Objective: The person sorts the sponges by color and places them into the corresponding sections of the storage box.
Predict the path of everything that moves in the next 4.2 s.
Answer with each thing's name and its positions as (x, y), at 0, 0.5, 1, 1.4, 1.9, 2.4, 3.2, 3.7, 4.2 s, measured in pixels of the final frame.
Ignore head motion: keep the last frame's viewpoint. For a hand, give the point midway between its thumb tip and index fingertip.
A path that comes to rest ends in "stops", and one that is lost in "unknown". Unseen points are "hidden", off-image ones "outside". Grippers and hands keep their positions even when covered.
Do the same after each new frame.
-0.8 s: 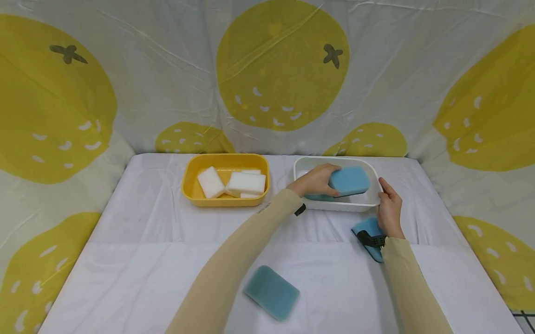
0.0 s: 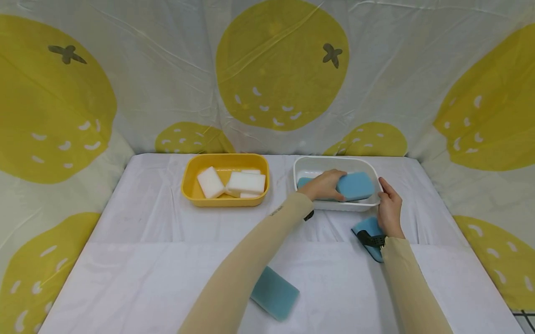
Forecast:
left hand: (353, 186) (353, 188) (352, 188) (345, 188) (330, 191) (315, 198) (285, 218) (273, 237) (266, 255)

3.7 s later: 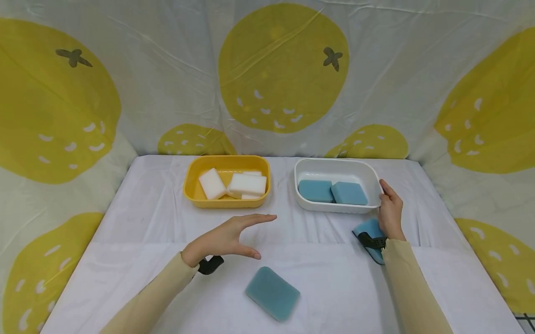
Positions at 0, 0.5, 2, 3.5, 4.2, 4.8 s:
teal-blue sponge: (273, 293) (273, 293) (274, 299) (283, 219) (303, 193) (315, 179)
left hand: (274, 238) (267, 256) (271, 291) (278, 216) (297, 190) (311, 176)

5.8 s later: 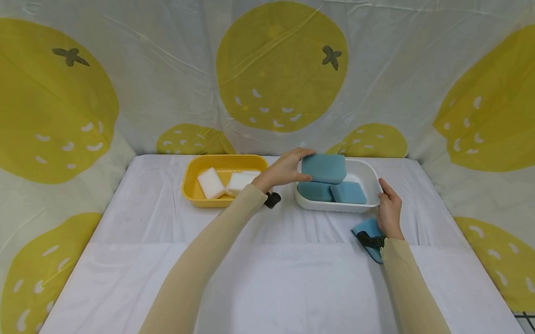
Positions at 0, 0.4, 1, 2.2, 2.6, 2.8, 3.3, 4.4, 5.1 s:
teal-blue sponge: (324, 168) (326, 167) (324, 164) (314, 172) stops
left hand: (320, 164) (323, 164) (322, 161) (318, 164) (313, 164) (310, 168) (304, 173) (302, 177) (302, 179)

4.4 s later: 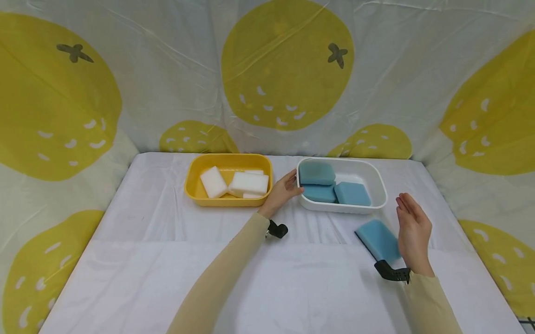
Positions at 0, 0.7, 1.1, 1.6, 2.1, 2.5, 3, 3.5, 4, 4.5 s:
blue sponge with dark underside: (379, 241) (379, 241) (379, 241) (379, 241) (381, 242) (385, 240) (390, 237) (392, 222) (381, 207) (374, 192)
right hand: (411, 199) (415, 217) (408, 228) (401, 236) (396, 242) unknown

